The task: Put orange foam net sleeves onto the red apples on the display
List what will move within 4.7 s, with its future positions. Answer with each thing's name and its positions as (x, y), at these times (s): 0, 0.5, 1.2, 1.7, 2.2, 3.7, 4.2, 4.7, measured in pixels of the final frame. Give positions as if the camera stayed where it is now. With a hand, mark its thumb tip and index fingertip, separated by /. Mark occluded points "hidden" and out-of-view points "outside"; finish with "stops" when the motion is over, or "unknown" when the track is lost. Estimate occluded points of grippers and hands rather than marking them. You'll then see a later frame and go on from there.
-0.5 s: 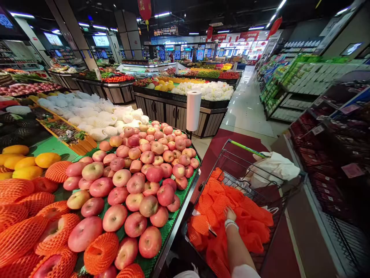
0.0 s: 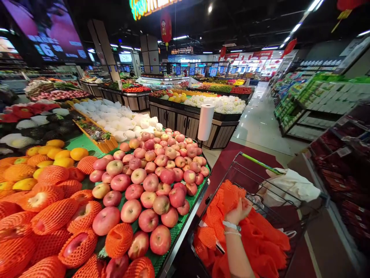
orange foam net sleeve: (232, 199) (136, 246) outside outside outside hidden outside outside
red apple: (106, 220) (106, 220) (106, 220) (106, 220) (106, 220) (105, 227) (115, 221) (118, 241)
right hand: (241, 194)/(244, 193) (148, 248)/(156, 232) outside outside/(128, 257) outside/(117, 269) (98, 234)/(99, 223) (117, 218)/(107, 216) (130, 239)/(115, 247)

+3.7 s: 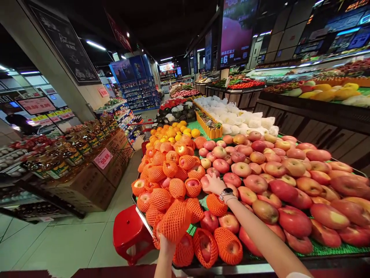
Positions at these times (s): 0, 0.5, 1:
orange foam net sleeve: hidden (187, 215) (204, 222)
red apple: (206, 183) (225, 183) (226, 197)
right hand: (204, 183)/(205, 177) (235, 181)/(219, 176) (243, 202)/(223, 198)

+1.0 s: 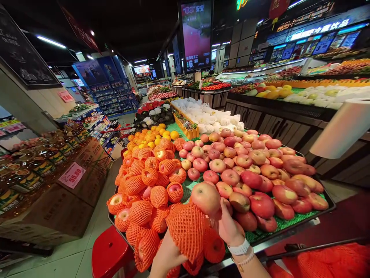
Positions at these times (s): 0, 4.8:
orange foam net sleeve: (188, 229) (187, 219)
red apple: (205, 198) (183, 211)
left hand: (191, 248)/(195, 242) (191, 223)/(161, 209)
right hand: (220, 202)/(203, 200) (199, 221)/(196, 210)

